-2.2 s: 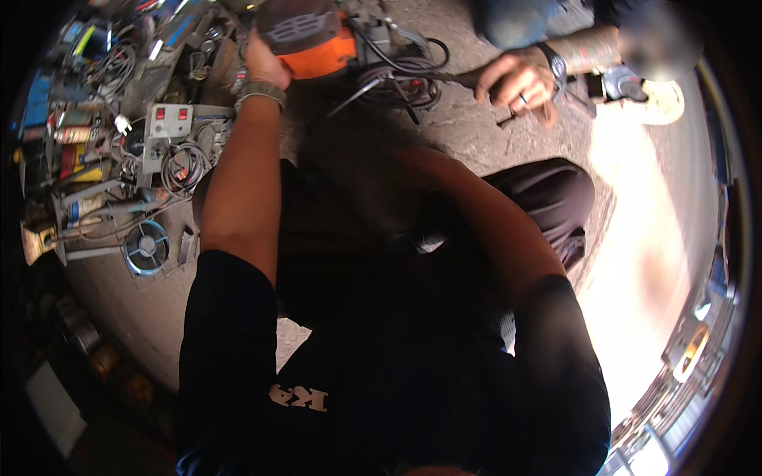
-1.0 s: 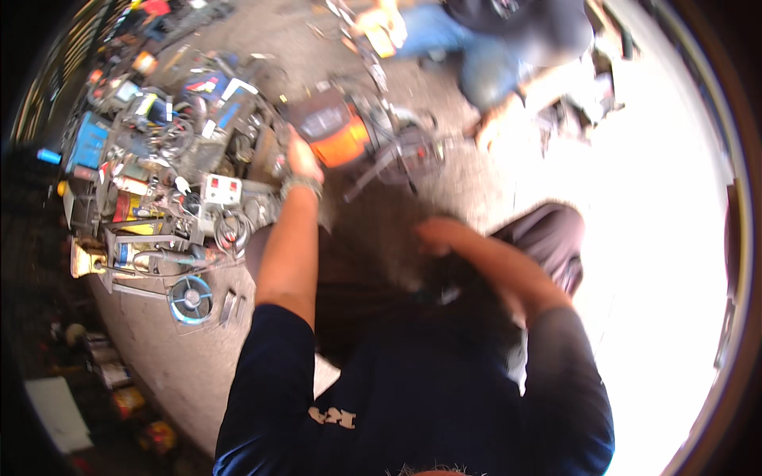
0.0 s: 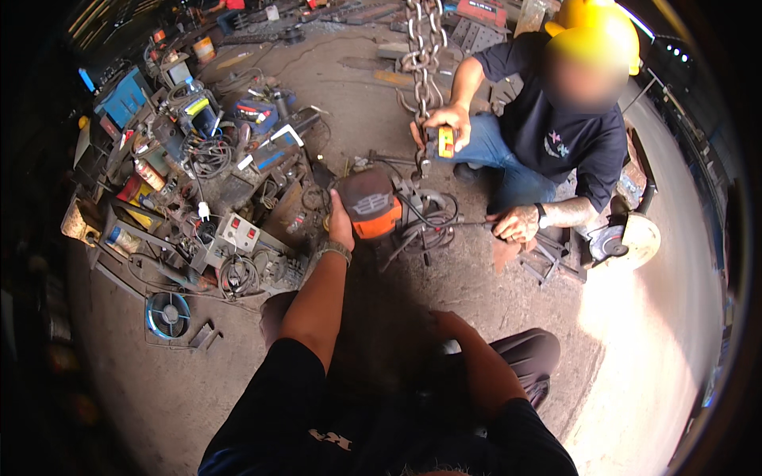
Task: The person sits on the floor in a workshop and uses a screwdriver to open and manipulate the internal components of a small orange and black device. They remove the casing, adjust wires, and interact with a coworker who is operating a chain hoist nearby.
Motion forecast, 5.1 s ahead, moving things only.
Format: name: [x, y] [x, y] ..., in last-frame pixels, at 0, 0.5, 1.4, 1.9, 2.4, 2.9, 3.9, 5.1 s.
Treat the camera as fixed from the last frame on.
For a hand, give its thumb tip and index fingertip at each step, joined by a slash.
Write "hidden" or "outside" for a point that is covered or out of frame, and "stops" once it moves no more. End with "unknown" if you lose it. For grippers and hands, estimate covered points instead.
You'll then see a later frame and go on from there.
orange and black magnetic drill: [383, 213] [397, 184] [401, 158] [395, 118] [339, 63] stops
left hand: [332, 192]/[351, 194] [329, 169]/[347, 174] [332, 148]/[349, 153] [335, 112]/[356, 124] [321, 144]/[296, 145] [244, 188]/[224, 197] [232, 186]/[222, 189] [329, 165]/[308, 158]
right hand: [429, 331]/[430, 313] [428, 336]/[430, 324] [423, 335]/[424, 326] [425, 337]/[428, 330] [418, 330]/[421, 318] [450, 303]/[445, 275] [437, 296]/[434, 275] [434, 298]/[433, 278]

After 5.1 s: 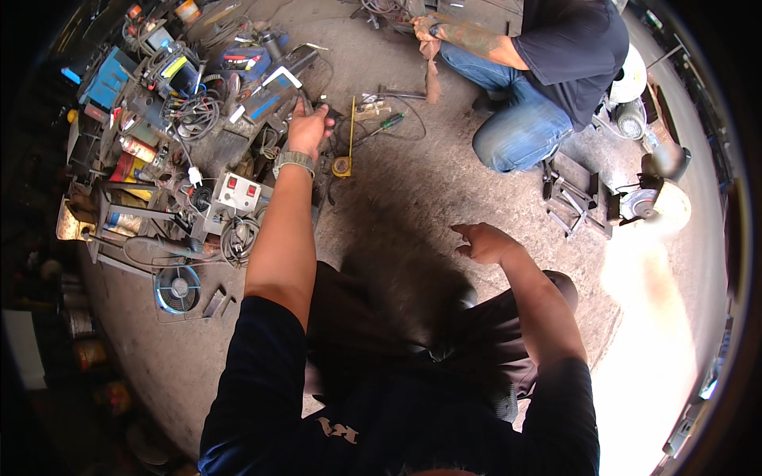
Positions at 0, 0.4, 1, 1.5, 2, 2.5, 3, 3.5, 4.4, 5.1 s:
left hand: [327, 106]/[301, 100] [314, 114]/[292, 111] [299, 122]/[281, 120] [302, 115]/[285, 113] [488, 243]/[477, 237] [468, 279]/[452, 270] [457, 276]/[445, 262] [466, 268]/[448, 261] [467, 307]/[478, 265] [439, 291]/[443, 250]
right hand: [457, 252]/[454, 228] [463, 251]/[460, 226] [469, 251]/[465, 226] [467, 252]/[463, 227] [445, 257]/[439, 240] [442, 289]/[434, 275] [437, 281]/[431, 269] [439, 284]/[432, 268] [446, 292]/[439, 278] [437, 284]/[432, 271]

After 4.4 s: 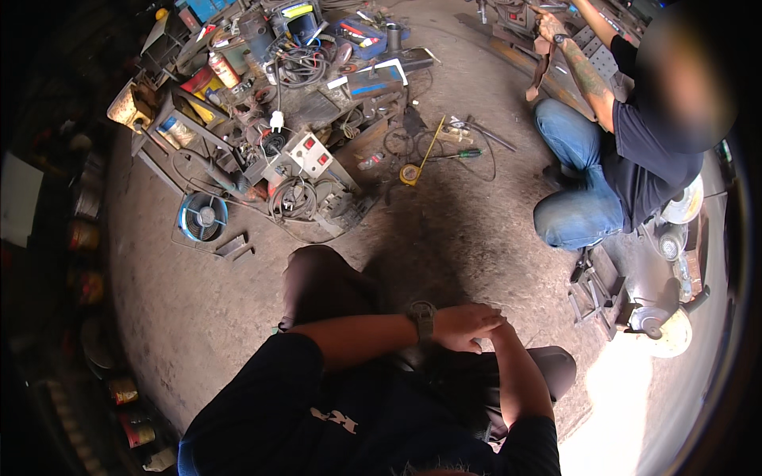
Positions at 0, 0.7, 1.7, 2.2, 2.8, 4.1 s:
left hand: [477, 347]/[502, 315] [456, 324]/[474, 289] [395, 172]/[367, 143] [392, 164]/[364, 146] [406, 201]/[392, 178] [407, 209]/[393, 179]
right hand: [458, 328]/[456, 312] [455, 317]/[454, 303] [539, 297]/[545, 284] [555, 302]/[559, 290] [547, 290]/[552, 278] [562, 301]/[557, 291]

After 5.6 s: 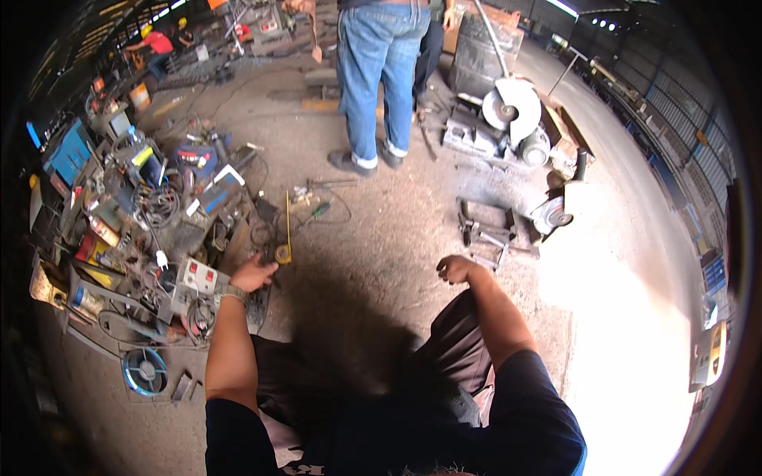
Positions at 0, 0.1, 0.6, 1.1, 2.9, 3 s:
left hand: [271, 265]/[254, 255] [271, 270]/[253, 258] [275, 267]/[262, 259] [284, 269]/[269, 259] [328, 331]/[337, 301] [325, 331]/[334, 301]
right hand: [435, 276]/[433, 272] [432, 274]/[430, 271] [436, 270]/[433, 266] [445, 268]/[443, 264] [463, 307]/[461, 296] [468, 308]/[466, 296]

